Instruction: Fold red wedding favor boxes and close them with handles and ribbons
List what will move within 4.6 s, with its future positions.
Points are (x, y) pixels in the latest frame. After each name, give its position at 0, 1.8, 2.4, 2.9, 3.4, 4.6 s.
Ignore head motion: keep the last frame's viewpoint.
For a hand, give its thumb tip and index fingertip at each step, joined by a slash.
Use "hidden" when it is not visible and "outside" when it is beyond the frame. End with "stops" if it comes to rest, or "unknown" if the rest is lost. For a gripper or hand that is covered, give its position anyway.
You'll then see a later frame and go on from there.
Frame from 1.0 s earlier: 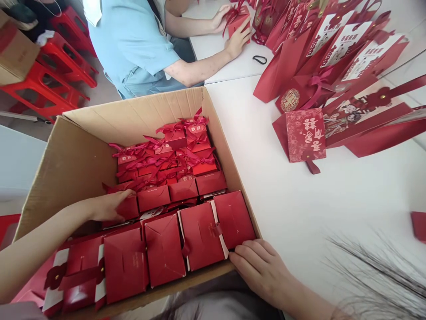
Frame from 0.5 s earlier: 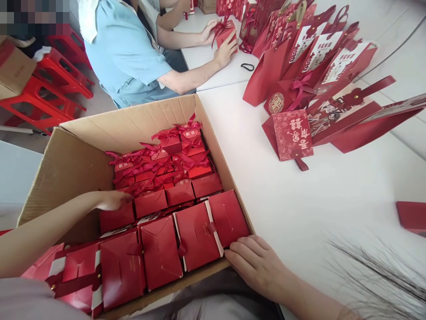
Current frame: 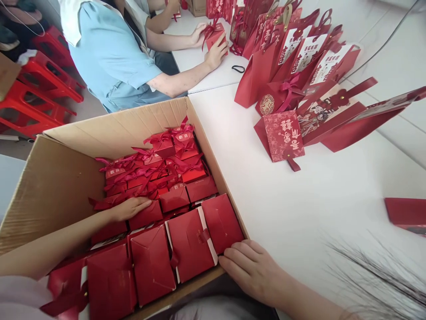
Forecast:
red favor box with cartoon couple and red loop handle: (407, 214) (407, 214) (407, 214) (407, 214) outside outside
right hand: (229, 265)/(220, 260) (254, 284)/(243, 277) unknown

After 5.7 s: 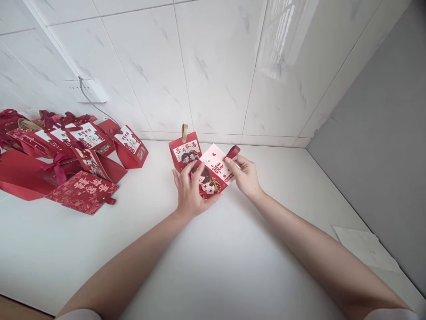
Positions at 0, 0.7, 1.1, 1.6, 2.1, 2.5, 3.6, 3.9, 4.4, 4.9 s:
red favor box with cartoon couple and red loop handle: (213, 174) (210, 192) stops
left hand: (218, 189)/(203, 163) (210, 180)/(207, 182) (207, 179)/(200, 187) (214, 177)/(208, 172) (212, 182)/(210, 179) (209, 179)/(195, 187) (209, 174)/(203, 183) (211, 173)/(208, 179) stops
right hand: (225, 159)/(223, 165) (210, 178)/(215, 178) (213, 176)/(212, 177) (215, 177)/(212, 174) (218, 173)/(211, 178) (222, 166)/(208, 168) (215, 169)/(219, 170) (215, 172)/(216, 172) (214, 176)/(216, 172) (214, 177)/(215, 171)

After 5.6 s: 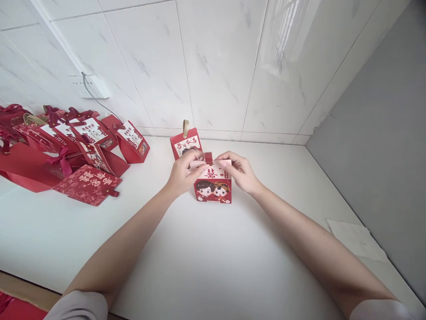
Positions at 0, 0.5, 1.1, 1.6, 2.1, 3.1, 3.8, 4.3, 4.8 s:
red favor box with cartoon couple and red loop handle: (214, 182) (209, 172) (209, 168) (221, 172) (214, 164) stops
left hand: (208, 164)/(206, 156) (206, 177)/(210, 167) (190, 167)/(202, 158) (215, 198)/(213, 162) (200, 179)/(204, 159) (211, 182)/(208, 165) (200, 167)/(205, 161) stops
right hand: (219, 161)/(217, 165) (213, 178)/(217, 160) (222, 165)/(218, 168) (221, 163)/(218, 169) (221, 164)/(215, 169) (219, 178)/(218, 165) (219, 177)/(217, 165) (218, 177)/(217, 166) (221, 169)/(218, 166)

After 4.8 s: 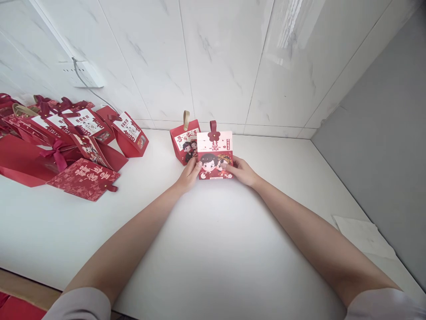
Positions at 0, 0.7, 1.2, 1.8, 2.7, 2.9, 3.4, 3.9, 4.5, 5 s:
red favor box with cartoon couple and red loop handle: (215, 156) (219, 163) (219, 164) (220, 163) (215, 155) (217, 160) (215, 168) stops
left hand: (200, 162)/(205, 157) (207, 167)/(206, 169) (206, 167)/(202, 173) (204, 165)/(203, 176) unknown
right hand: (223, 164)/(220, 160) (231, 161)/(231, 166) unknown

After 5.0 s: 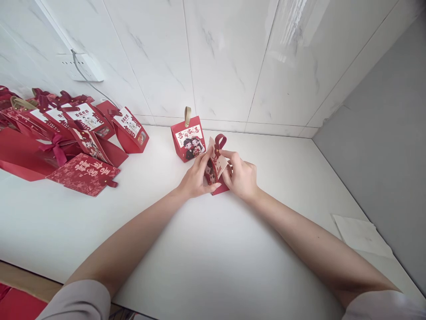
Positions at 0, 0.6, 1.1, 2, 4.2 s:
red favor box with cartoon couple and red loop handle: (216, 167) (215, 167) (217, 167) (206, 166) (196, 176)
left hand: (220, 185)/(211, 148) (213, 176)/(211, 147) (207, 166)/(212, 164) (187, 150)/(195, 146) (186, 134)/(198, 146)
right hand: (228, 164)/(221, 155) (218, 171)/(218, 149) (226, 157)/(224, 153) (217, 163)/(214, 162) (216, 175)/(213, 155)

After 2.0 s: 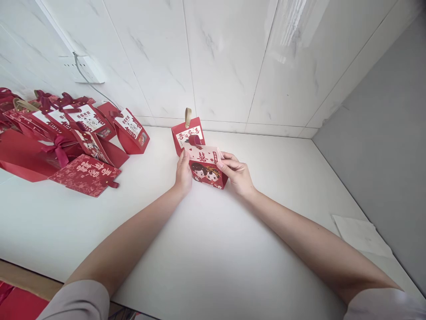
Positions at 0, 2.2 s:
red favor box with cartoon couple and red loop handle: (206, 166) (196, 176)
left hand: (187, 150)/(196, 147) (186, 135)/(198, 147)
right hand: (217, 164)/(214, 163) (216, 175)/(213, 155)

